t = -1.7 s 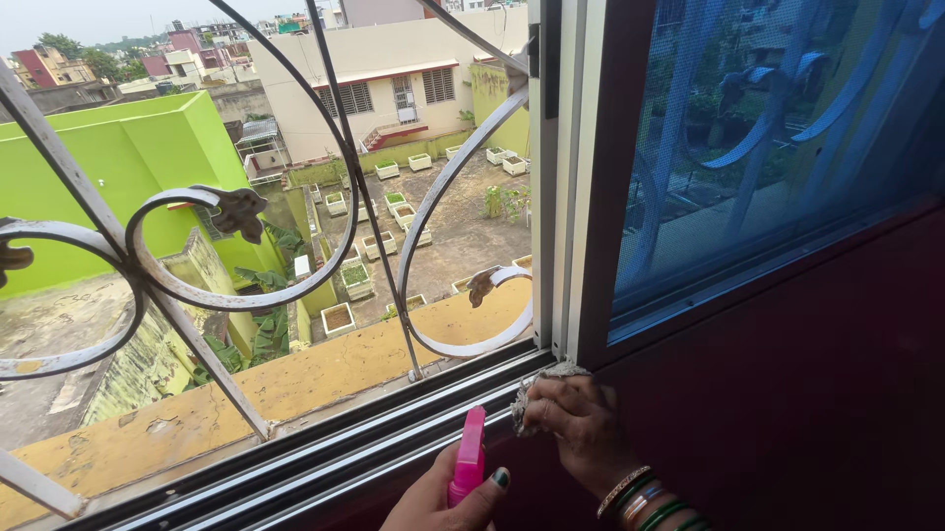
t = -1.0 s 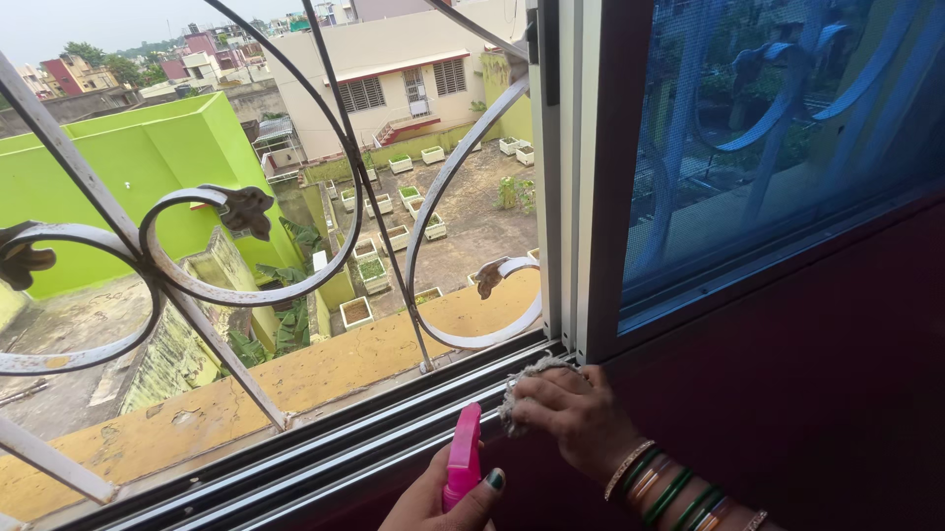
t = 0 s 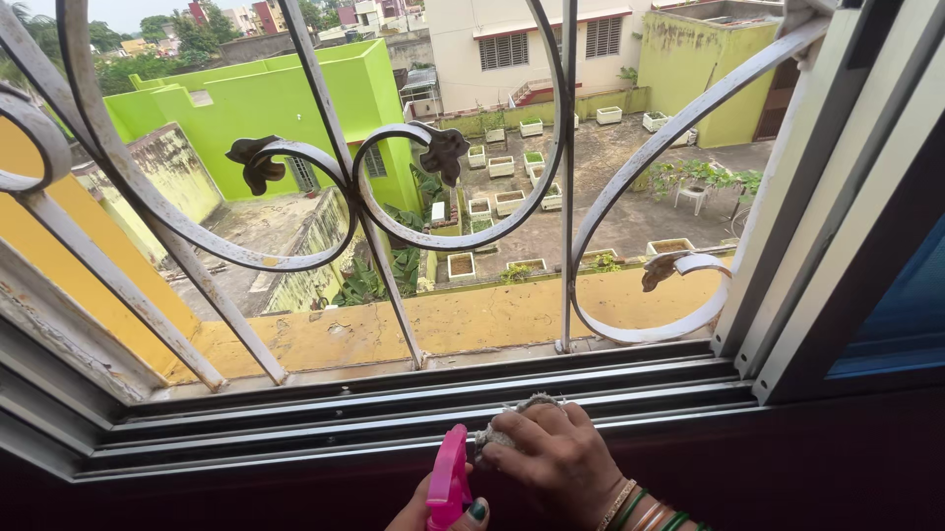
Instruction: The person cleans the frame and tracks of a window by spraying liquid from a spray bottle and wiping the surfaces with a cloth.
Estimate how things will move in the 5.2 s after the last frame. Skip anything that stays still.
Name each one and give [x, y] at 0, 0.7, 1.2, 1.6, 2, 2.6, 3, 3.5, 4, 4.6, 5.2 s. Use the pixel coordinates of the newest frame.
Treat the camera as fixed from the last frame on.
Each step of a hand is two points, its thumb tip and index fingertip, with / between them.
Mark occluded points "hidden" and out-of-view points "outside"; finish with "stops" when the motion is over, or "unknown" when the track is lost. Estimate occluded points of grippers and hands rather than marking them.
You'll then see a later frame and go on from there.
pink spray bottle: [447, 490] outside outside outside outside outside outside outside outside outside outside
grey-white cleaning cloth: [509, 417] [355, 419] [165, 448] [30, 441] outside [60, 424] [43, 412] outside outside outside outside
left hand: [479, 498]/[462, 456] outside/[313, 508] outside/[174, 513] [103, 526]/[96, 486] [5, 503]/[21, 459] outside outside outside outside outside outside
right hand: [494, 461]/[491, 450] [352, 456]/[332, 449] [150, 506]/[135, 488] [43, 449]/[44, 427] outside [23, 495]/outside [7, 485]/outside outside outside outside outside

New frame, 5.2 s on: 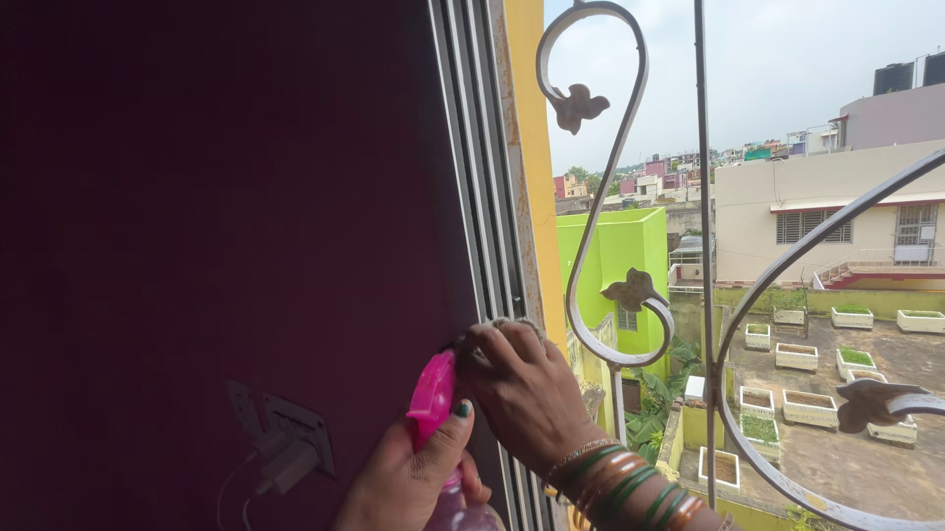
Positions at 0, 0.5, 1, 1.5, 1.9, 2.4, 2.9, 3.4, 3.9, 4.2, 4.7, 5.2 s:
pink spray bottle: [439, 435] [428, 369] [421, 304] [386, 324] [392, 216] [379, 183] [380, 167] [338, 124] [335, 194] [348, 217] [402, 148] [391, 217]
grey-white cleaning cloth: [499, 327] [506, 324] [491, 270] hidden hidden hidden hidden hidden [496, 31] [448, 206] [483, 197] [484, 257]
left hand: [458, 414]/[471, 444] [453, 351]/[469, 365] [452, 294]/[469, 294] [440, 198]/[450, 246] [435, 46]/[438, 105] outside/[435, 53] outside/[438, 39] outside outside/[404, 77] [399, 24]/[415, 103] outside/[447, 52] [463, 61]/[457, 128]
right hand: [475, 393]/[457, 371] [477, 382]/[469, 356] [459, 328]/[453, 313] [444, 247]/[429, 221] [435, 137]/[430, 129] [435, 37]/outside [422, 90]/[409, 57] [410, 18]/outside [427, 89]/[403, 52] [470, 220]/[460, 184] [440, 73]/[435, 26] [444, 156]/[442, 117]

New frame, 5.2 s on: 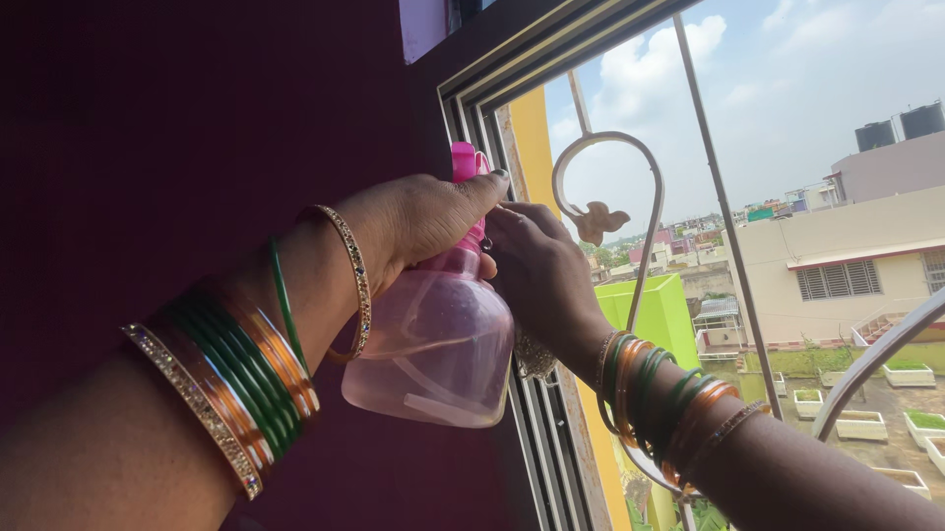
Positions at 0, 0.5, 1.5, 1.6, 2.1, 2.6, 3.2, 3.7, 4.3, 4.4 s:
pink spray bottle: [436, 317] [423, 435] outside outside outside outside outside outside outside outside
grey-white cleaning cloth: [532, 351] [549, 396] outside outside outside outside outside outside outside outside
left hand: [501, 170]/[493, 225] [511, 267]/[496, 331] [567, 450]/[567, 469] [566, 460]/[569, 472] outside outside outside outside outside outside
right hand: [482, 253]/[480, 217] [509, 310]/[502, 274] [565, 487]/[552, 450] [568, 504]/[557, 471] outside outside outside outside outside outside

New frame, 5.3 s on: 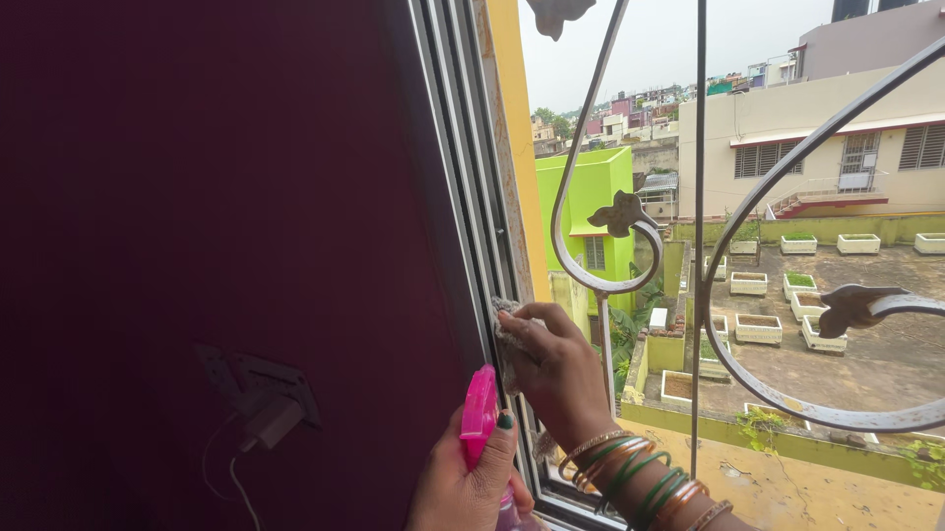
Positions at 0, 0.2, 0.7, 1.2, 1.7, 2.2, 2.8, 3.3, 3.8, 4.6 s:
pink spray bottle: [481, 442] [484, 457] [484, 456] [465, 443] [493, 342] [483, 378] [461, 324] [444, 269] [408, 211] [398, 122]
grey-white cleaning cloth: [511, 336] [527, 416] [526, 433] [532, 450] [511, 289] [519, 282] [532, 223] [518, 333] [508, 281] [490, 193]
left hand: [509, 421]/[501, 391] [509, 441]/[500, 411] [512, 446]/[502, 419] [492, 436]/[474, 403] [523, 320]/[519, 319] [513, 281]/[514, 301] [509, 199]/[501, 227] [497, 114]/[496, 177] [474, 22]/[465, 114] outside/[451, 7]
right hand: [513, 354]/[504, 323] [522, 445]/[516, 416] [528, 434]/[526, 416] [548, 436]/[548, 417] [506, 324]/[513, 281] [521, 284]/[529, 248] [522, 229]/[556, 193] [476, 201]/[495, 156] [462, 215]/[477, 164] [428, 59]/[433, 1]

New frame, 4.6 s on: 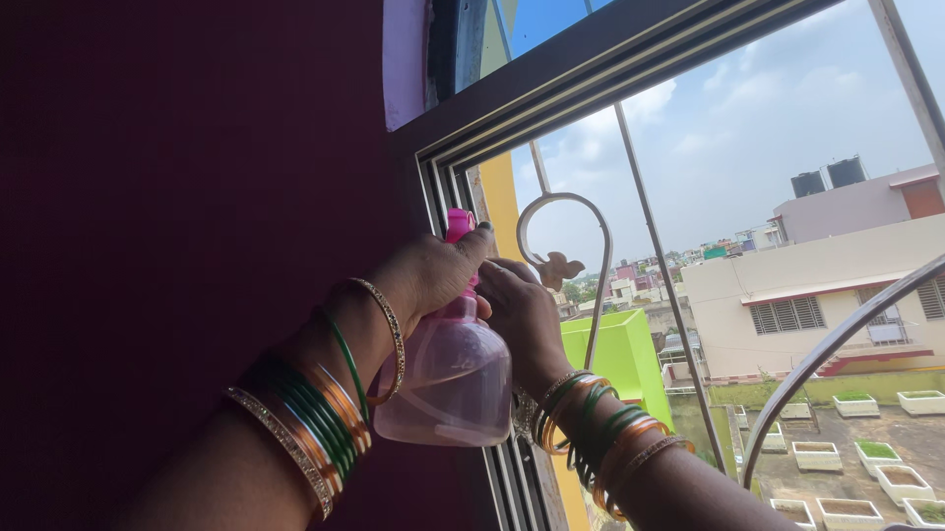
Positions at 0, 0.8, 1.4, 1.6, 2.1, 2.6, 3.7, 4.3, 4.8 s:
pink spray bottle: [447, 354] [437, 327] [467, 290] [472, 309] [482, 381] [503, 425] outside outside outside
grey-white cleaning cloth: [523, 409] [514, 377] [535, 347] [545, 396] [563, 503] outside [582, 523] outside outside
left hand: [488, 224]/[487, 271] [478, 199]/[473, 254] [501, 181]/[494, 222] [508, 204]/[500, 250] [538, 270]/[539, 291] [540, 313]/[528, 358] [579, 458]/[571, 512] outside outside
right hand: [470, 305]/[474, 266] [469, 281]/[472, 237] [484, 229]/[489, 212] [484, 311]/[491, 259] [506, 402]/[513, 346] [534, 446]/[538, 401] outside/[571, 490] outside outside

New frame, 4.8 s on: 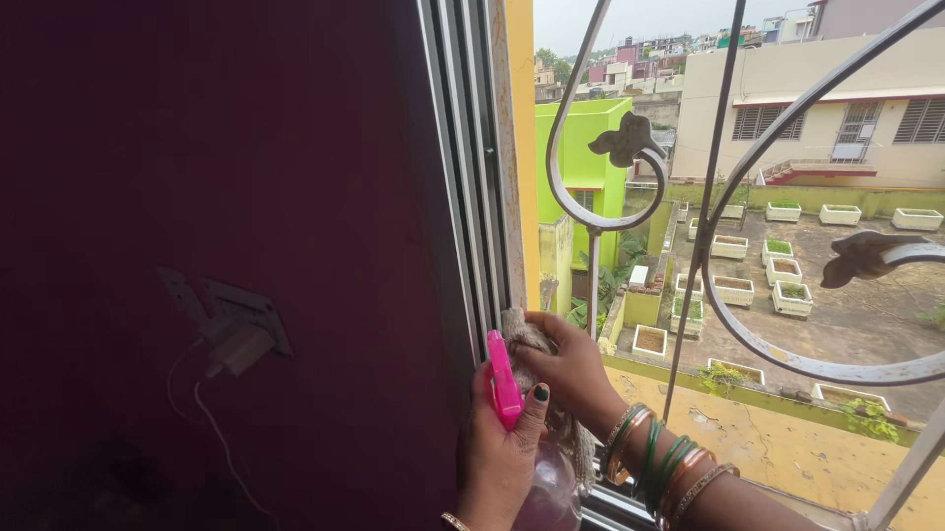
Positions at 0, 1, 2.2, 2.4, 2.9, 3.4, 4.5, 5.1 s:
pink spray bottle: [526, 445] [539, 446] [548, 468] [544, 462] [527, 437] [566, 442] [558, 453] [556, 418]
grey-white cleaning cloth: [532, 361] [520, 317] [535, 358] [531, 399] [523, 330] hidden [548, 359] [538, 319]
left hand: [542, 389]/[501, 358] [566, 450]/[505, 377] [561, 453]/[507, 383] [559, 450]/[503, 383] [552, 449]/[501, 382] [585, 429]/[530, 362] [580, 383]/[559, 383] [585, 398]/[528, 347]
right hand: [516, 350]/[524, 315] [508, 336]/[509, 305] [534, 367]/[537, 328] [536, 416]/[538, 383] [538, 332]/[536, 301] [527, 381]/[533, 350] [553, 395]/[542, 357] [544, 367]/[542, 325]

